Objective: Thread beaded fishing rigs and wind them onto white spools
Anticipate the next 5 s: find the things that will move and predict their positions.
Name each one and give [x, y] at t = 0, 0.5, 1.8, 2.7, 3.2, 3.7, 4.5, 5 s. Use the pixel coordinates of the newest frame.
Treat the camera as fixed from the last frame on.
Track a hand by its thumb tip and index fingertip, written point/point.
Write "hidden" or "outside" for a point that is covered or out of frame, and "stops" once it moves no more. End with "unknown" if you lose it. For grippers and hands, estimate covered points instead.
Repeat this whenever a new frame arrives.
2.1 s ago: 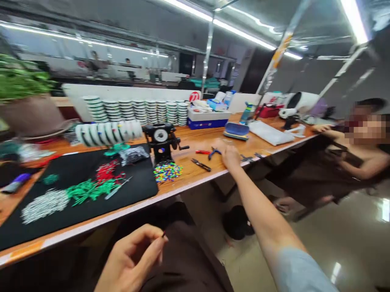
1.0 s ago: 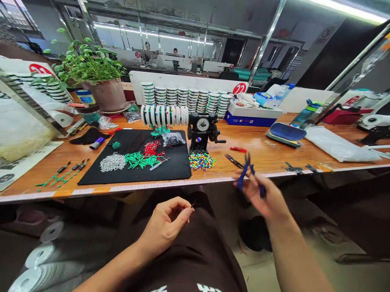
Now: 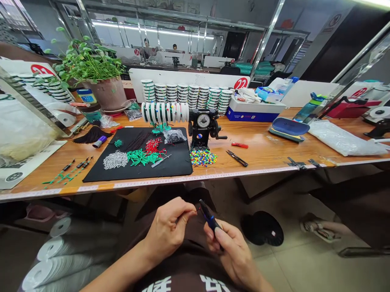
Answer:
blue-handled pliers: [210, 220] [206, 226] [263, 150] stops
black thread snips: [237, 158] [237, 158] [233, 154] [203, 217] [235, 152] [230, 155] stops
red lighter: [239, 145] [239, 145] [239, 145] [239, 145] [239, 145] [236, 141] [201, 211] [200, 211]
thin beaded fishing rig: [197, 212] [195, 212] [188, 192] [196, 207] [190, 201] [185, 205] [197, 211] [196, 210]
left hand: [192, 209]/[194, 218] [187, 213]/[197, 217] [193, 193]/[187, 195] [198, 206]/[194, 208] [195, 200]/[189, 202] [190, 202]/[185, 205] [203, 209]/[197, 217] [201, 208]/[195, 216]
right hand: [213, 228]/[210, 242] [208, 229]/[205, 246] [229, 157]/[221, 162] [204, 215]/[200, 230] [229, 158]/[229, 156] [236, 144]/[232, 143] [199, 203]/[196, 221] [198, 201]/[196, 219]

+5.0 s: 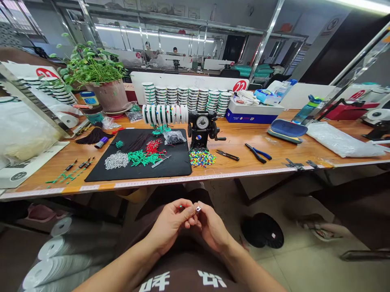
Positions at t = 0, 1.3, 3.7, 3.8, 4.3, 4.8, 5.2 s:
red lighter: [199, 209] hidden [239, 151] stops
thin beaded fishing rig: [195, 209] [194, 208] [190, 202] [191, 198] [190, 200] stops
left hand: [200, 207]/[194, 215] [198, 204]/[193, 209] [181, 210]/[181, 212] [183, 209]/[187, 207] [185, 201]/[189, 201] [188, 200]/[191, 206] [188, 199]/[190, 208]

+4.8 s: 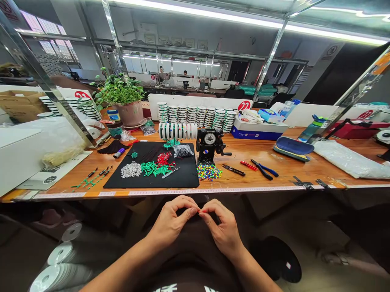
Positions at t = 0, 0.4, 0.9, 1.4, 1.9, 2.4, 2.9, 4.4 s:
thin beaded fishing rig: [199, 211] [200, 211] [204, 207] [189, 186] [164, 184] [161, 171] [160, 164] [188, 124]
left hand: [198, 209]/[200, 216] [198, 208]/[199, 217] [202, 206]/[201, 213] [187, 186]/[188, 192] [158, 180]/[161, 183] [153, 168]/[154, 172] [156, 166]/[156, 171] [187, 125]/[189, 127]
right hand: [202, 212]/[202, 218] [202, 211]/[203, 219] [207, 200]/[207, 207] [188, 174]/[187, 177] [175, 168]/[175, 171] [179, 159]/[179, 162] [180, 153]/[185, 159] [188, 121]/[189, 125]

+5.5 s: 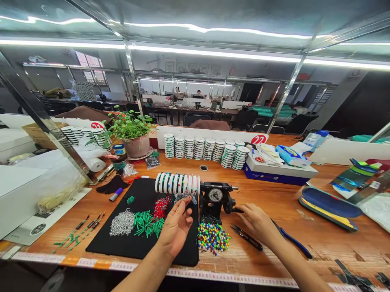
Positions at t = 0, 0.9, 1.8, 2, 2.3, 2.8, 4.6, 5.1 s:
black winder crank handle: [238, 210] [235, 189] [238, 188] [237, 189] [236, 190] [235, 198] [253, 234] [253, 234]
left hand: [185, 203]/[185, 201] [178, 239]/[181, 261] [183, 240]/[186, 263] [183, 241]/[186, 265] [181, 241]/[184, 266] [181, 242]/[182, 267] [165, 227]/[169, 226] [188, 192]/[189, 196]
right hand: [238, 213]/[234, 210] [235, 187]/[237, 191] [242, 190]/[241, 194] unknown

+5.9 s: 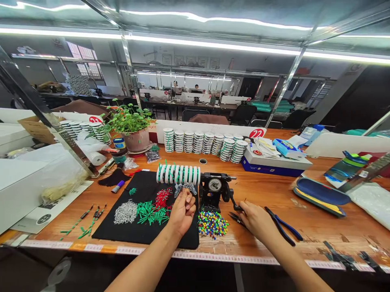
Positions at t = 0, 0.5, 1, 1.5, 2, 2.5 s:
black winder crank handle: [240, 208] [238, 206] [242, 195] [232, 174] stops
left hand: [188, 189]/[187, 194] [187, 217]/[189, 231] [186, 235]/[177, 266] [183, 238]/[188, 265] [180, 243]/[185, 269] [179, 252]/[180, 280]
right hand: [241, 209]/[239, 210] [239, 208]/[242, 213] [241, 190]/[249, 201] [233, 175]/[237, 181] stops

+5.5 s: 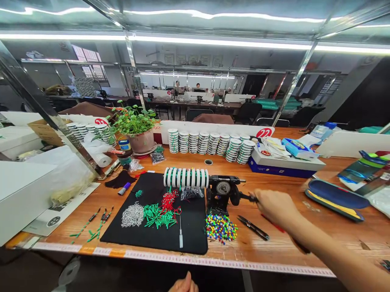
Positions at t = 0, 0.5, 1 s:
black winder crank handle: [253, 199] [254, 197] [250, 210]
bunch of green and black rigs: [93, 225] [138, 251] [193, 280]
right hand: [252, 194]/[256, 200] [251, 193]/[256, 198] [253, 209]/[253, 212]

